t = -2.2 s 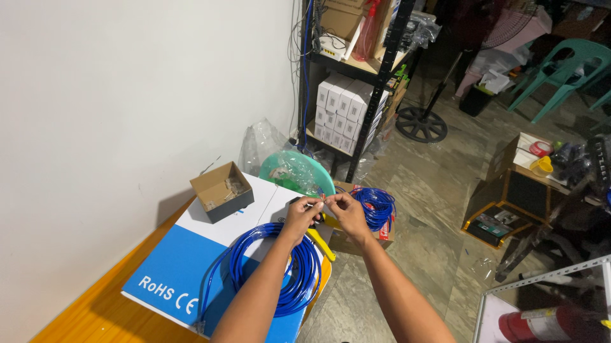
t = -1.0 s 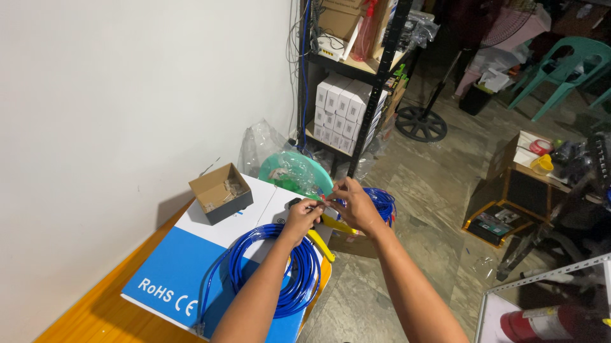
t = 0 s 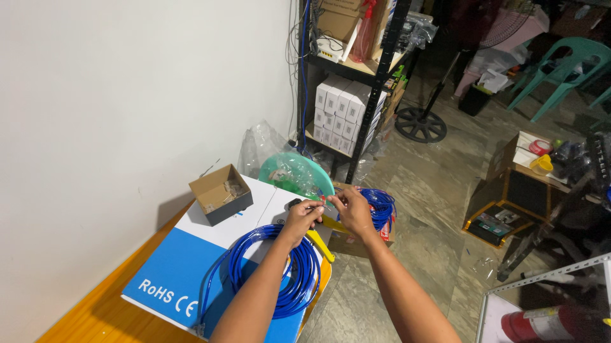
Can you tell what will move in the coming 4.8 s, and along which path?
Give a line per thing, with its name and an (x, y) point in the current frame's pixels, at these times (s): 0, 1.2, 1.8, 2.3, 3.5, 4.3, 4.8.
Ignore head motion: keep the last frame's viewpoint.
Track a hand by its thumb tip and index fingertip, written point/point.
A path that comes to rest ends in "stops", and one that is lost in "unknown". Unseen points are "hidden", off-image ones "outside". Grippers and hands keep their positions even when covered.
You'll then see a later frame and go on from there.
right hand: (329, 199)/(337, 200) (328, 202)/(333, 201) (326, 205)/(330, 203) (346, 193)/(349, 192) (328, 203)/(331, 205) (330, 202)/(328, 204) (332, 205)/(330, 203)

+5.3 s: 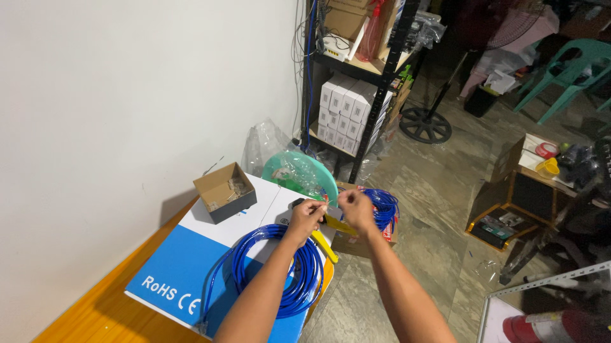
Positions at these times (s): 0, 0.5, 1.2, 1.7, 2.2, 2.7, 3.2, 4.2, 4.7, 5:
right hand: (340, 196)/(340, 197) (334, 199)/(332, 202) (333, 201)/(334, 204) (339, 192)/(334, 195) (329, 200)/(328, 202) (339, 192)/(336, 192) (327, 203)/(329, 202) (334, 192)/(333, 195) (332, 190)/(328, 193) (334, 205)/(331, 197)

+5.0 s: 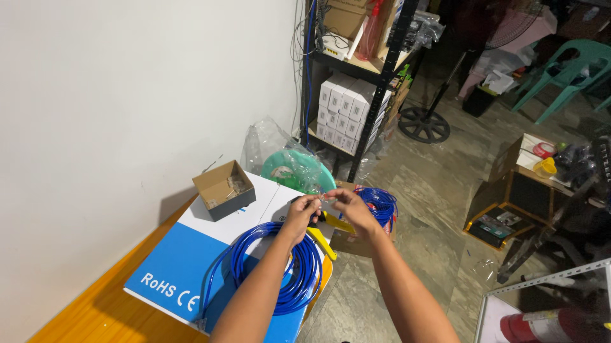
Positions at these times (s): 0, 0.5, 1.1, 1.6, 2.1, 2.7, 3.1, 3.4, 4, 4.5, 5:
right hand: (333, 204)/(329, 195) (327, 198)/(329, 196) (326, 201)/(327, 195) (325, 203)/(327, 196) (328, 202)/(329, 199) (326, 202)/(326, 205) (329, 201)/(331, 202) (341, 185)/(338, 192) (326, 202)/(325, 203) (334, 194)/(333, 195) (326, 200)/(329, 196)

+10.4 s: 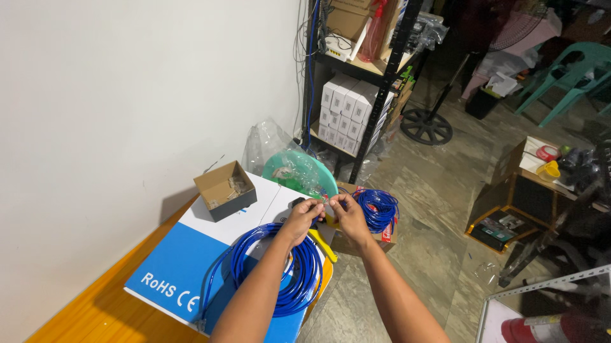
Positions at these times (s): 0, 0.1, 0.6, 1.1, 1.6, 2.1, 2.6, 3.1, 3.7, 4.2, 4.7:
right hand: (331, 202)/(332, 201) (333, 204)/(332, 203) (326, 207)/(324, 211) (327, 203)/(327, 206) (328, 208)/(329, 209) (337, 198)/(336, 199) (322, 204)/(323, 205) (326, 204)/(325, 206) stops

